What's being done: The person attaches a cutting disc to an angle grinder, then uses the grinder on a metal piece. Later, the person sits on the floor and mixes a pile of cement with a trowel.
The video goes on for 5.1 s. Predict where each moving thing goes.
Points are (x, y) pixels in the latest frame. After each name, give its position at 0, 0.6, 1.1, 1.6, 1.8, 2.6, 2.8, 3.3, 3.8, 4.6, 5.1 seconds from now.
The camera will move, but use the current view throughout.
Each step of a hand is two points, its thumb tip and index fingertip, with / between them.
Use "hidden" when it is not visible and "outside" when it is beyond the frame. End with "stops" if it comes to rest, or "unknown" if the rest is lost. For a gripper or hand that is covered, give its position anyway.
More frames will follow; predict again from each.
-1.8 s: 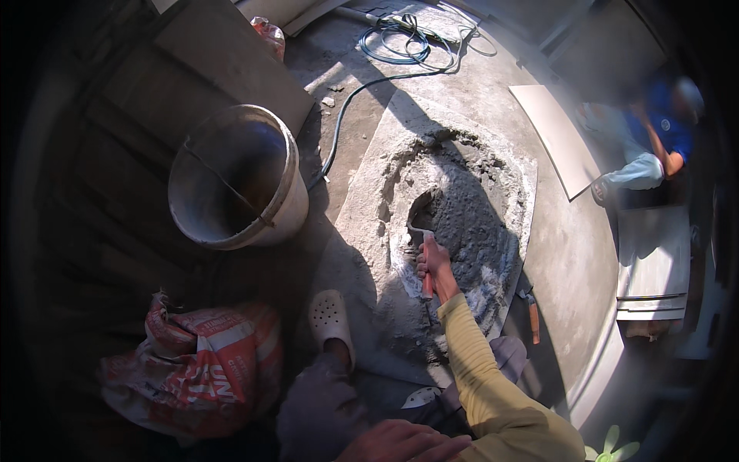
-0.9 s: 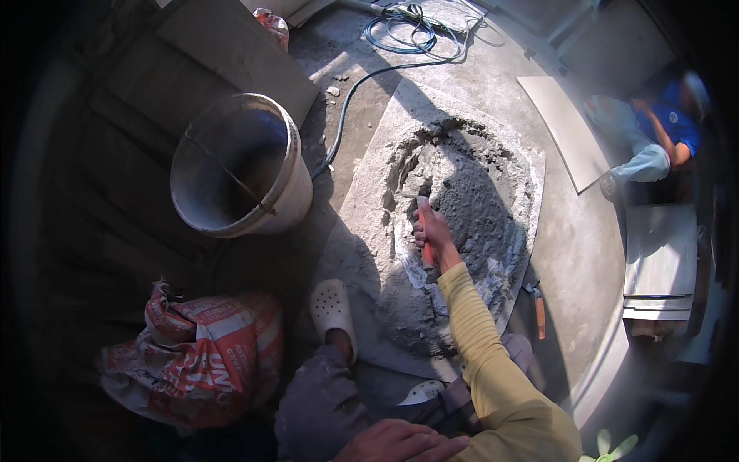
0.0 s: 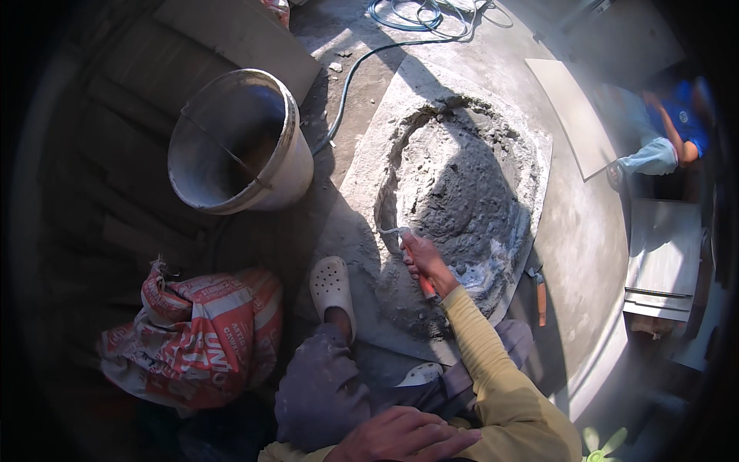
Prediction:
trowel with red-orange handle: (401, 233) (439, 264) (435, 266) (459, 294) (436, 311) (491, 229) (481, 263) (464, 316) (471, 287) (468, 282) (487, 297)
left hand: (439, 456)/(476, 431) outside/(479, 441) (448, 461)/(486, 442) (450, 459)/(483, 443) (455, 456)/(487, 442) (451, 459)/(483, 449) (449, 460)/(482, 449) (467, 454)/(490, 443) (457, 456)/(482, 445) (457, 451)/(488, 434) (493, 370)/(514, 349)
right hand: (409, 232)/(407, 249) (445, 265)/(440, 282) (443, 266)/(446, 282) (466, 296)/(465, 312) (445, 313)/(453, 326) (504, 227)/(516, 245) (499, 259)/(509, 275) (473, 317)/(489, 318) (479, 285)/(493, 278) (475, 287)/(473, 300) (474, 317)/(462, 316)

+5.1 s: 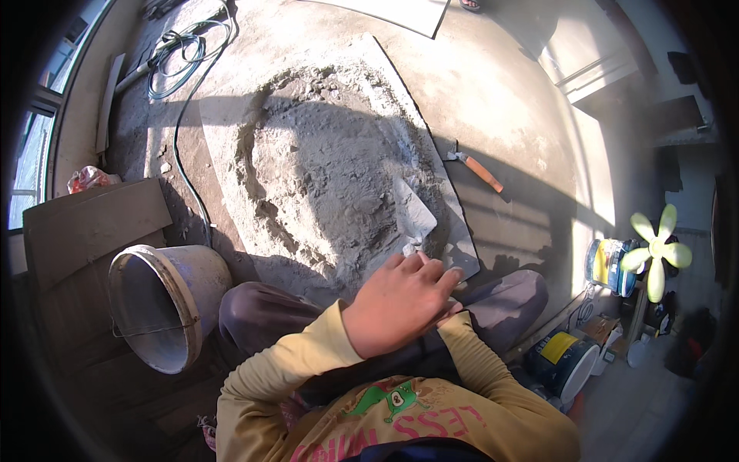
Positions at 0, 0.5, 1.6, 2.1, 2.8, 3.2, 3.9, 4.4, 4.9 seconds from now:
trowel with red-orange handle: (415, 231) (413, 235) (420, 197) (421, 193) (376, 210) (399, 146) (379, 121) (358, 119) (287, 132)
left hand: (448, 313)/(454, 279) (444, 296)/(457, 284) (435, 298)/(447, 282) (434, 292)/(439, 280) (441, 295)/(445, 286) (435, 279)/(442, 264) (387, 241)/(392, 220) (388, 222)/(393, 196) (386, 220)/(387, 193)
right hand: (417, 258)/(410, 263) (396, 243)/(400, 252) (404, 204)/(413, 207) (406, 209)/(415, 211) (361, 230)/(372, 223) (388, 162)/(398, 154) (374, 133)/(383, 129) (362, 133)/(369, 127) (294, 126)/(287, 140)

